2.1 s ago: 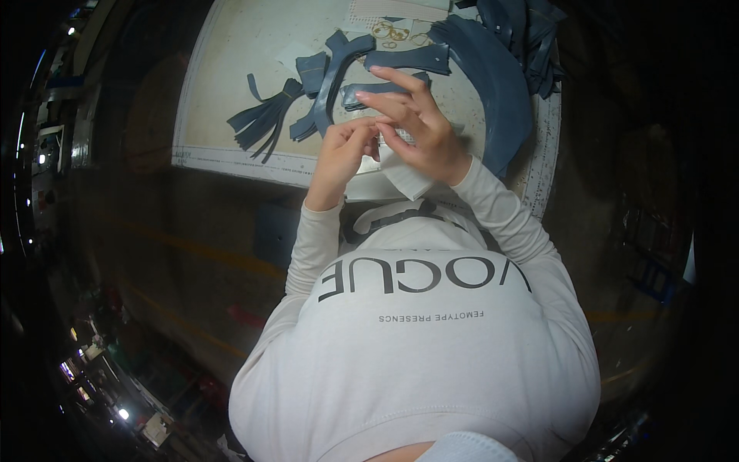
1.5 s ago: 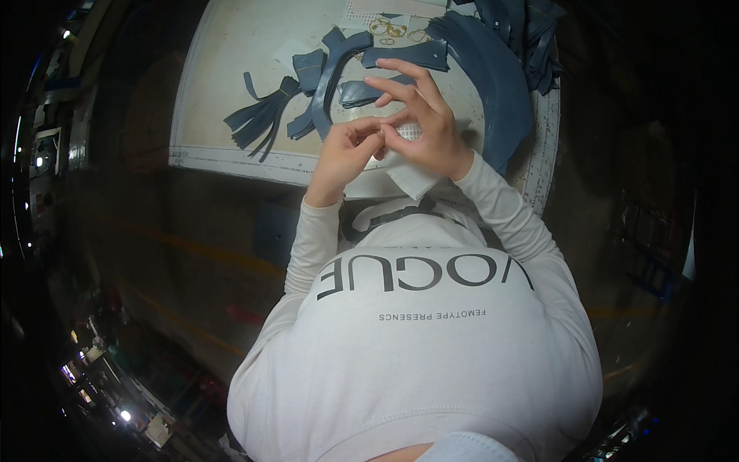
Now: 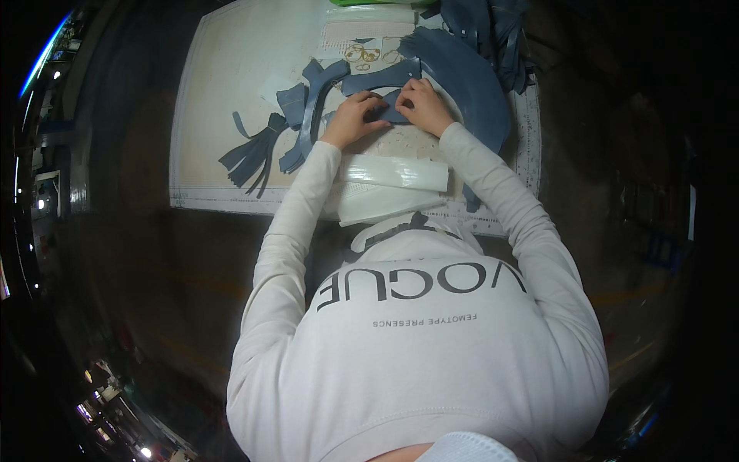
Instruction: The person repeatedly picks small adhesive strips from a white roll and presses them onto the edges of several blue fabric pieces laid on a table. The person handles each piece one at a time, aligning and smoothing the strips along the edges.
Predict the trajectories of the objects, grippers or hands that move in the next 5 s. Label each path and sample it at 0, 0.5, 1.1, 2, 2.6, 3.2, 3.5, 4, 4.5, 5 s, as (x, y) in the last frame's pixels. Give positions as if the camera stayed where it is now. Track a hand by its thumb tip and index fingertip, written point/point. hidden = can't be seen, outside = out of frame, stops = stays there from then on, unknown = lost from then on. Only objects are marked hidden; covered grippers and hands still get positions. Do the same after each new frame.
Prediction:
right hand: (399, 109)/(400, 106) (400, 110)/(400, 106) (411, 99)/(409, 87) (401, 105)/(400, 97) (405, 103)/(398, 89) (403, 99)/(393, 82) (410, 97)/(405, 80) (396, 108)/(392, 91) (403, 108)/(389, 90) (404, 101)/(396, 81)

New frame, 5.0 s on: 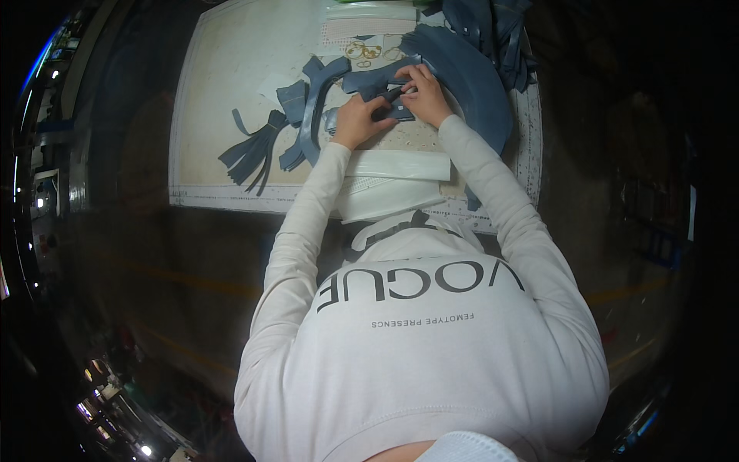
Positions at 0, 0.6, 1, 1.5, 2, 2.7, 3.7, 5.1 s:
stack of short blue fabric pieces: (381, 112) (381, 111) (382, 109) (380, 108) (369, 104) (366, 114) stops
curled white sticker sheet: (396, 165) (396, 165) (396, 165) (396, 165) (396, 165) (380, 127) (379, 158) (359, 176)
left hand: (395, 124)/(386, 109) (393, 123)/(394, 108) (386, 110)/(385, 103) (385, 111)/(380, 90) (353, 143)/(360, 122) (345, 145)/(343, 136) (351, 130)/(350, 125) (373, 138)/(365, 146)
right hand: (405, 98)/(397, 78) (403, 109)/(403, 107) (402, 102)/(405, 100) (402, 90)/(401, 98) (391, 87)/(391, 71) (414, 100)/(409, 89) (377, 124)/(374, 118) (402, 130)/(400, 122)

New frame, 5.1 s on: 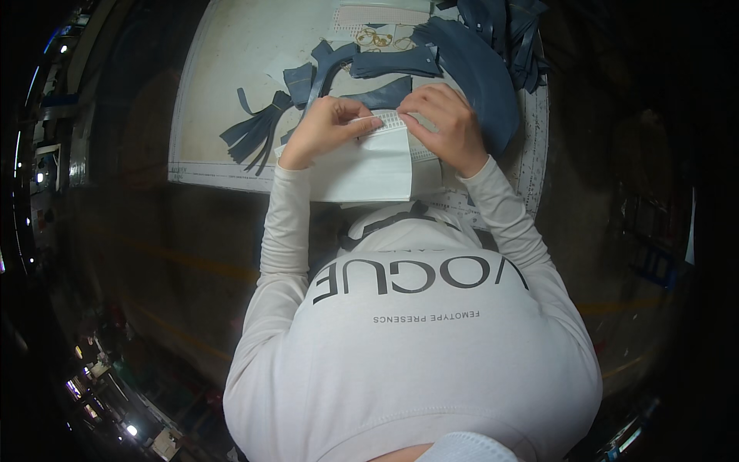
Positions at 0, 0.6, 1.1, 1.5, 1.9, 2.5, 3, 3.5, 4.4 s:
curled white sticker sheet: (360, 159) (361, 164) (364, 168) (367, 173) (365, 172) (387, 169) stops
left hand: (377, 123)/(368, 131) (382, 127)/(370, 138) (384, 130)/(374, 141) (382, 136)/(383, 140) (384, 137)/(384, 143) (395, 110)/(394, 93) (390, 101)/(393, 82) (393, 100)/(392, 86) (397, 112)/(394, 91)
right hand: (407, 117)/(405, 108) (401, 120)/(397, 98) (397, 130)/(384, 99) (393, 135)/(367, 109) (397, 126)/(391, 77) (407, 97)/(410, 95) (412, 90)/(412, 88) (415, 87)/(412, 74) (407, 97)/(405, 85)

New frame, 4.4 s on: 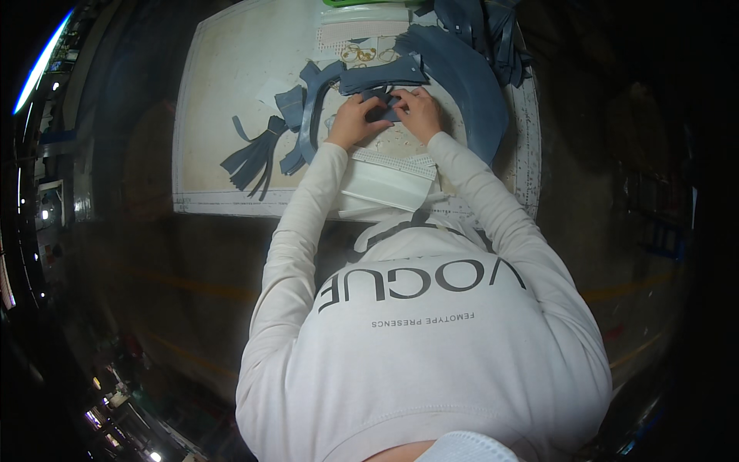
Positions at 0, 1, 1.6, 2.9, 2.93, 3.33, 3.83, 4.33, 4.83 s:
stack of short blue fabric pieces: (379, 110) (380, 107) (376, 108) (374, 111) (375, 110) (375, 105) (384, 116) (378, 68) (391, 70)
left hand: (389, 124)/(384, 103) (385, 120)/(380, 109) (386, 120)/(383, 109) (377, 116)/(373, 107) (377, 115)/(372, 106) (380, 111)/(373, 91) (375, 128)/(374, 108) (346, 78)/(360, 64) (389, 78)/(379, 65)
right hand: (397, 108)/(394, 96) (408, 98)/(403, 82) (405, 101)/(398, 89) (395, 109)/(393, 94) (394, 110)/(391, 94) (403, 99)/(398, 92) (395, 126)/(381, 102) (411, 64)/(398, 61) (411, 68)/(401, 59)

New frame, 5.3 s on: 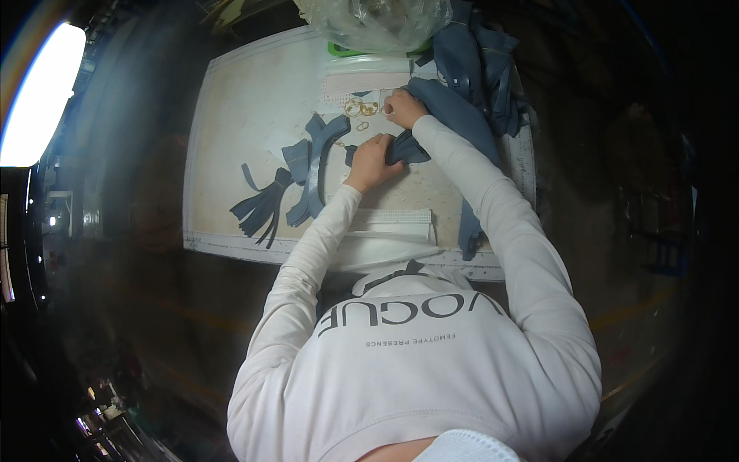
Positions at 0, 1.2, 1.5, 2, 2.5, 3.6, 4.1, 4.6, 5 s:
stack of short blue fabric pieces: (394, 148) (323, 157) (335, 192) (259, 181) (258, 195) stops
stack of short blue fabric pieces: (397, 154) (331, 162) (336, 199) (265, 184) (264, 197) stops
curled white sticker sheet: (387, 224) (387, 224) (387, 224) (379, 212) (374, 257) (378, 96) (348, 93) stops
curled white sticker sheet: (381, 251) (381, 251) (381, 251) (381, 251) (372, 272) (380, 111) (353, 88) stops
rolled white sticker sheet: hidden hidden hidden hidden hidden (264, 108) (385, 226) (405, 236) (405, 236)
yellow rubber band: (386, 109) (343, 134) (335, 188) hidden hidden hidden hidden hidden hidden
left hand: (400, 164)/(392, 141) (315, 149)/(328, 140) (340, 206)/(325, 177) (281, 187)/(263, 176) (309, 123)/(308, 120) (263, 134)/(264, 138) (358, 232)/(360, 220) (331, 148)/(317, 140) (331, 150)/(329, 146)
right hand: (392, 116)/(390, 112) (424, 107)/(377, 95) (345, 197)/(339, 162) (396, 217)/(380, 193) (412, 263)/(397, 244) (405, 110)/(396, 97) (341, 132)/(339, 125) (366, 114)/(370, 110) (372, 134)/(360, 114)

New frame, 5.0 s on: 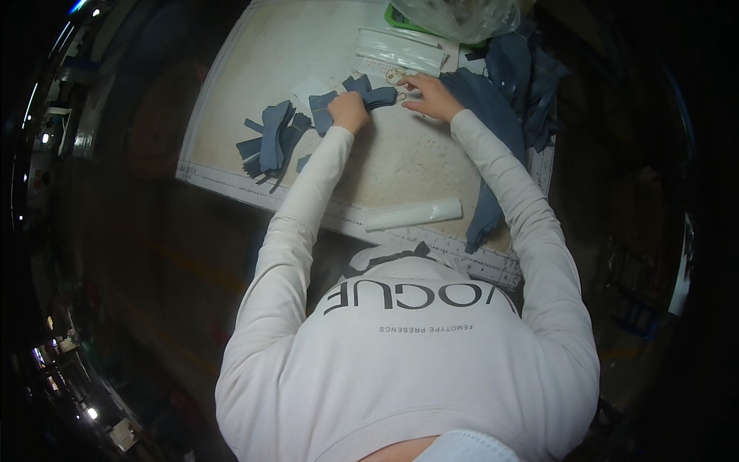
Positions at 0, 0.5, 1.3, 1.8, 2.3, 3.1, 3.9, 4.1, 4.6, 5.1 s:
stack of forked blue fabric pieces: (348, 114) (349, 131) (346, 128) (350, 154) (357, 159) stops
rolled white sticker sheet: (413, 215) (413, 215) (413, 215) (413, 215) (394, 220) (394, 217) (394, 222) (398, 221) (398, 221) (387, 223)
left hand: (358, 112)/(356, 107) (361, 141)/(345, 128) (345, 159)/(331, 142) (337, 170)/(334, 147) (388, 212)/(385, 201) (377, 195)/(379, 191) (377, 199)/(378, 197) (379, 200)/(380, 199) (381, 200)/(382, 201) (369, 195)/(371, 193)
right hand: (405, 107)/(399, 85) (375, 123)/(358, 114) (379, 116)/(368, 107) (382, 157)/(373, 139) (405, 205)/(406, 201) (406, 191)/(404, 183) (403, 196)/(392, 175) (402, 196)/(399, 160) (397, 194)/(406, 143) (384, 198)/(359, 188)

